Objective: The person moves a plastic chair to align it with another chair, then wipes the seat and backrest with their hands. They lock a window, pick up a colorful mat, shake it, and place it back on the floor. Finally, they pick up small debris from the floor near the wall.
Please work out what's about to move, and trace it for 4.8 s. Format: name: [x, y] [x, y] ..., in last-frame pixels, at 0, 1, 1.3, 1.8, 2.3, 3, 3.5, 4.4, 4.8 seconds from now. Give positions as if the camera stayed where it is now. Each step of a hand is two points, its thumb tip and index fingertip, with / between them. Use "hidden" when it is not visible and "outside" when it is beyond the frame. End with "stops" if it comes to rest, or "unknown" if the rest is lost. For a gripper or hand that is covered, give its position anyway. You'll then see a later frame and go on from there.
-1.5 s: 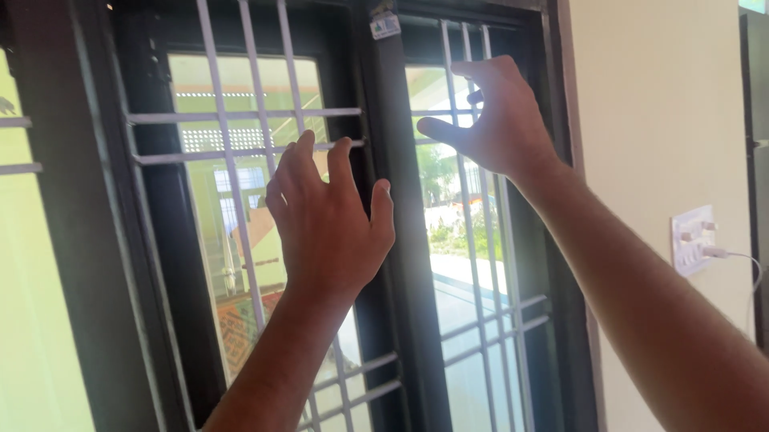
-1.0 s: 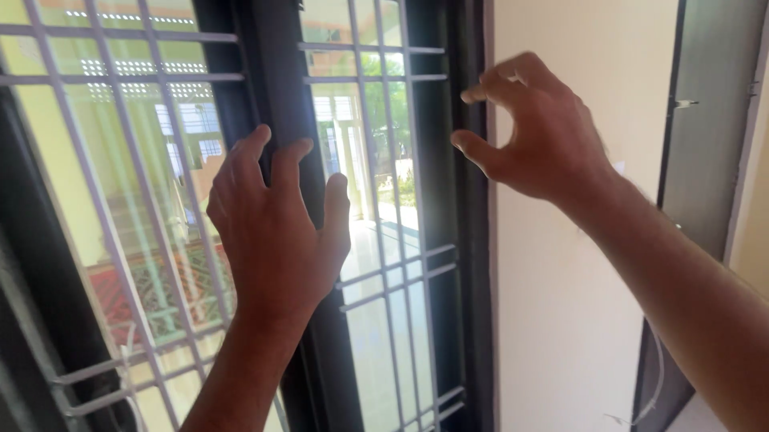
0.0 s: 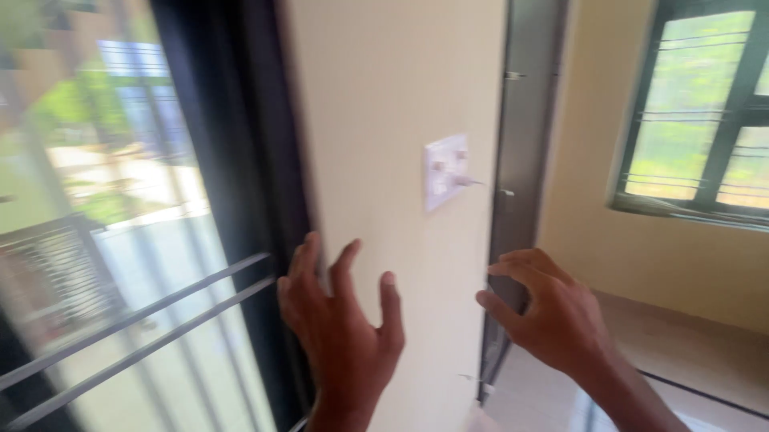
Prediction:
left hand: [387, 279]/[353, 249] [651, 269]/[634, 252] [703, 281]/[688, 264] outside outside outside outside outside outside
right hand: [481, 302]/[496, 272] outside outside outside outside outside outside outside outside

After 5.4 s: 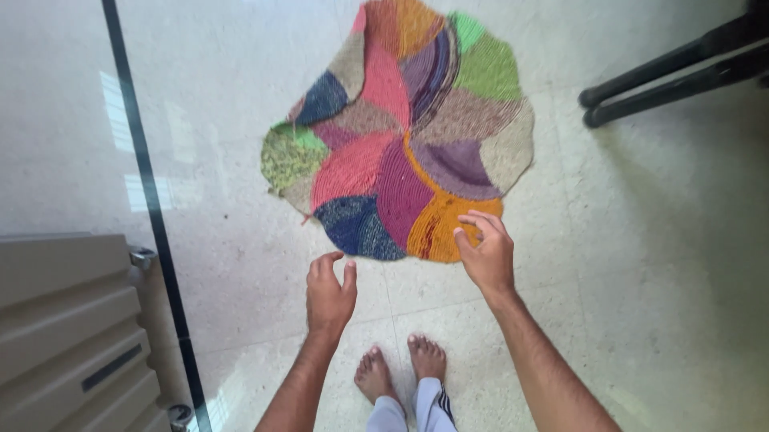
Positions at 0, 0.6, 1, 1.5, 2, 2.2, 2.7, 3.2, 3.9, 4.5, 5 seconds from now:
colorful knitted patchwork mat: [402, 136] [402, 136] [402, 136] [400, 178] [405, 151] [404, 160] [449, 256] [426, 400] outside outside outside
left hand: [352, 264]/[339, 255] [359, 256]/[349, 257] [357, 246]/[346, 258] [354, 238]/[358, 240] [336, 236]/[340, 236] [325, 226]/[329, 223] outside unknown
right hand: [459, 229]/[463, 217] [458, 252]/[464, 248] [455, 256]/[479, 247] [462, 233]/[464, 231] [506, 207]/[505, 196] [535, 177]/[531, 169] outside outside outside outside outside

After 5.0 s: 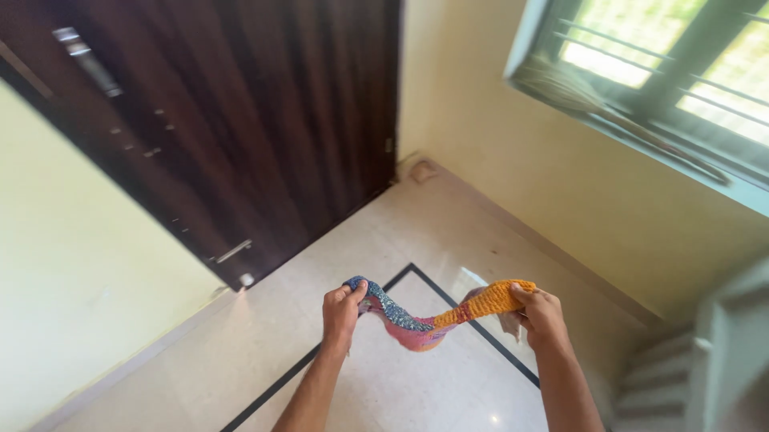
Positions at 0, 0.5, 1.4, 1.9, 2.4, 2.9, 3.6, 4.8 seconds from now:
colorful knitted patchwork mat: [421, 328] [346, 279] [280, 207] [274, 191] [286, 201] [298, 196] [327, 200] [315, 186]
left hand: [363, 280]/[355, 307] [284, 254]/[292, 262] [207, 188]/[219, 203] [208, 176]/[211, 185] [195, 172]/[203, 180] [242, 167]/[246, 177] [257, 162]/[257, 171] [241, 169]/[242, 171]
right hand: [516, 283]/[512, 286] [394, 205]/[394, 213] [333, 140]/[331, 146] [324, 133]/[324, 138] [331, 131]/[330, 133] [339, 137]/[334, 138] [353, 144]/[354, 143] [354, 135]/[352, 138]

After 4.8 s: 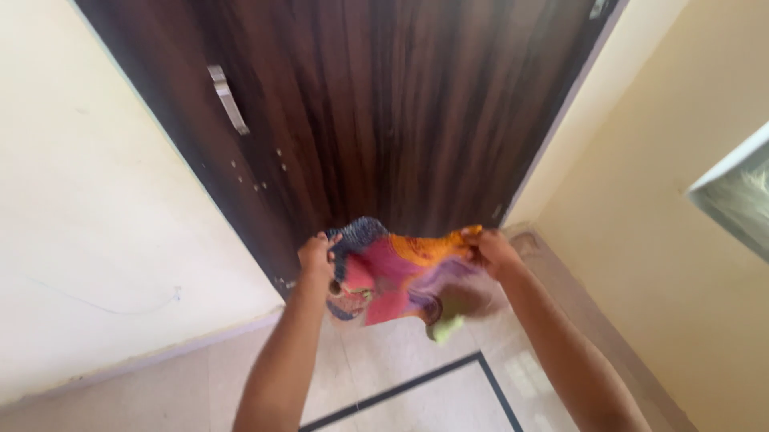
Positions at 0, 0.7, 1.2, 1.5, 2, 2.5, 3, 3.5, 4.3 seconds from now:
colorful knitted patchwork mat: [406, 278] [405, 303] [419, 267] [414, 258] [413, 282] [405, 299] [405, 295] [417, 302] [433, 252]
left hand: [332, 231]/[332, 233] [349, 228]/[353, 231] [346, 211]/[345, 216] [344, 213]/[348, 219] [335, 223]/[338, 226] [338, 247]/[338, 245] [363, 238]/[359, 242] [352, 256]/[353, 262] [336, 196]/[335, 217]
right hand: [470, 229]/[466, 231] [491, 237]/[486, 238] [504, 210]/[496, 215] [509, 220]/[504, 226] [498, 235]/[496, 237] [486, 245]/[484, 247] [488, 242]/[487, 242] [502, 263]/[499, 264] [557, 217]/[547, 221]

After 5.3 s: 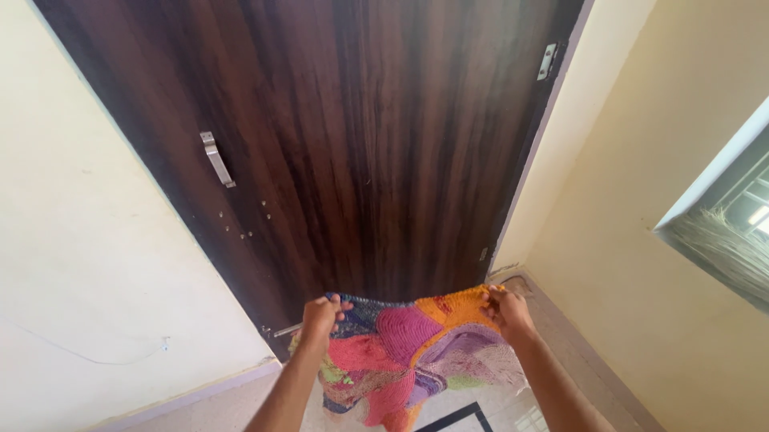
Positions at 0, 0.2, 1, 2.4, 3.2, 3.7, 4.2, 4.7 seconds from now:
colorful knitted patchwork mat: [411, 358] [415, 358] [427, 377] outside hidden hidden hidden hidden
left hand: [339, 300]/[346, 301] [343, 307]/[350, 309] [356, 306]/[366, 312] outside outside unknown
right hand: [495, 289]/[489, 294] [497, 297]/[490, 305] [538, 341]/[527, 343] unknown

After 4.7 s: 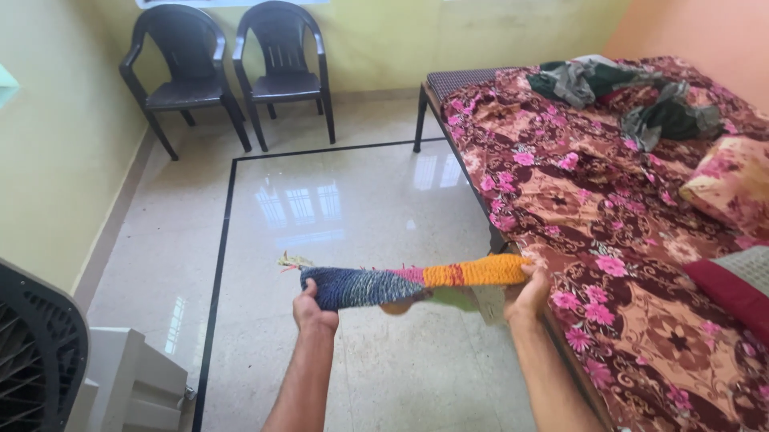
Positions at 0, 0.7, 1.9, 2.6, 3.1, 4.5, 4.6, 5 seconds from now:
colorful knitted patchwork mat: [415, 289] [387, 357] [387, 357] [387, 357] [387, 357] hidden hidden hidden
left hand: [308, 279]/[317, 271] outside [349, 337]/[307, 311] [274, 232]/[263, 224] [316, 190]/[311, 185] [321, 73]/[322, 74] [324, 64]/[325, 65] [345, 44]/[348, 44]
right hand: [526, 267]/[521, 255] outside [425, 320]/[427, 313] [338, 190]/[309, 197] [383, 181]/[366, 187] [386, 90]/[380, 94] [386, 88]/[381, 91] [399, 73]/[396, 78]

